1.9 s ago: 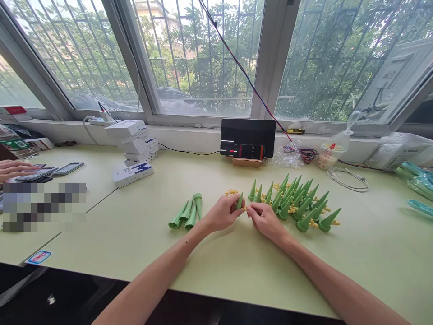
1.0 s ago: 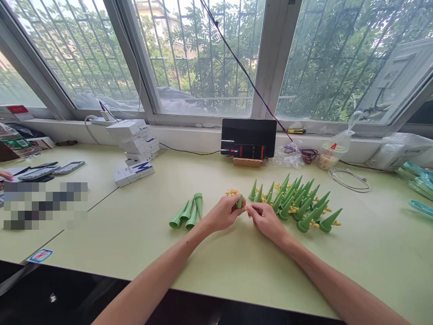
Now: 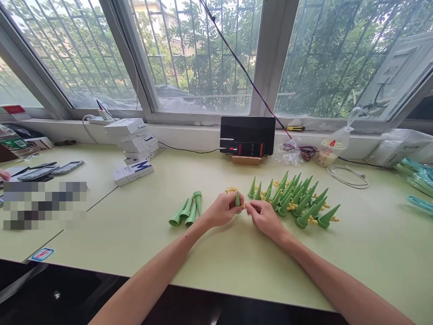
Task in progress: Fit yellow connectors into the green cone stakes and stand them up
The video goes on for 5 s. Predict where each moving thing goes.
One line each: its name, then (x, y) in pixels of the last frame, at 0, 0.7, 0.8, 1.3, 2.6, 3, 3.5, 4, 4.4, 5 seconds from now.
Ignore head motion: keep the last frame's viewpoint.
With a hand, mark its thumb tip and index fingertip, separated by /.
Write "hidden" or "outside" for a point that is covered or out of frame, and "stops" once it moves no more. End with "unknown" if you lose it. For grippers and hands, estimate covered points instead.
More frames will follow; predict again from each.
green cone stake: (237, 200) (232, 196) (234, 199) (235, 200) (242, 200) (247, 197) (250, 197) (254, 197) stops
left hand: (243, 208)/(242, 208) (241, 200)/(237, 200) (240, 202)/(238, 203) (239, 210)/(240, 202) (238, 210)/(241, 206) (241, 206)/(246, 200) (238, 211)/(249, 199) (240, 211)/(249, 202) (237, 196)/(240, 194) (208, 189)/(206, 188)
right hand: (246, 204)/(252, 217) (246, 201)/(249, 215) (245, 203)/(248, 216) (241, 209)/(252, 220) (238, 214)/(248, 227) (239, 214)/(248, 225) (239, 214)/(246, 225) (239, 215)/(245, 225) (239, 214)/(252, 223) (241, 212)/(249, 224)

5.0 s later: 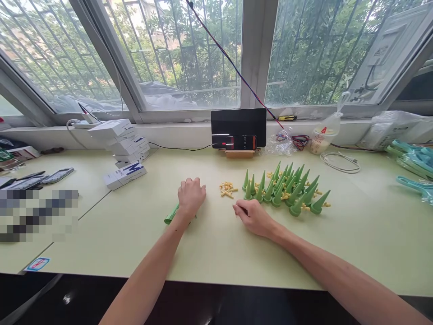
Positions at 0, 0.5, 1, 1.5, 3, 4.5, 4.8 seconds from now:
green cone stake: hidden hidden (208, 213) (222, 211) (222, 216) (221, 221) (221, 221)
left hand: (203, 186)/(200, 186) (196, 193)/(202, 188) (217, 186)/(220, 185) (226, 191)/(226, 193) (229, 201)/(233, 205) (232, 205)/(233, 210) (233, 203)/(233, 209)
right hand: (235, 206)/(244, 217) (236, 206)/(248, 214) (236, 204)/(241, 213) (236, 205)/(237, 212) stops

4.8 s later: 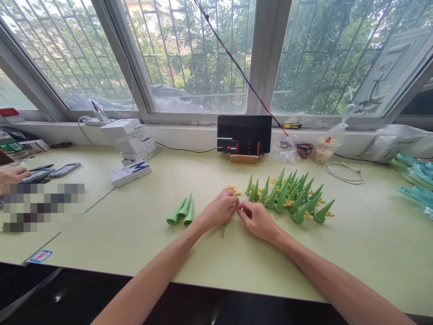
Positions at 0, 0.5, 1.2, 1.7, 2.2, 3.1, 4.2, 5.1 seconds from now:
green cone stake: (224, 224) (225, 224) (224, 218) (224, 217) (225, 219) (232, 213) (230, 209) (227, 211)
left hand: (236, 206)/(236, 212) (235, 201)/(238, 207) (242, 197)/(239, 199) (235, 187)/(231, 197) (233, 199)/(226, 203) (235, 190)/(234, 200) (238, 192)/(239, 199) (239, 196)/(238, 201)
right hand: (239, 210)/(237, 216) (239, 209)/(240, 216) (238, 206)/(237, 204) (239, 205)/(242, 214) (238, 206)/(240, 213) (238, 208)/(240, 216) stops

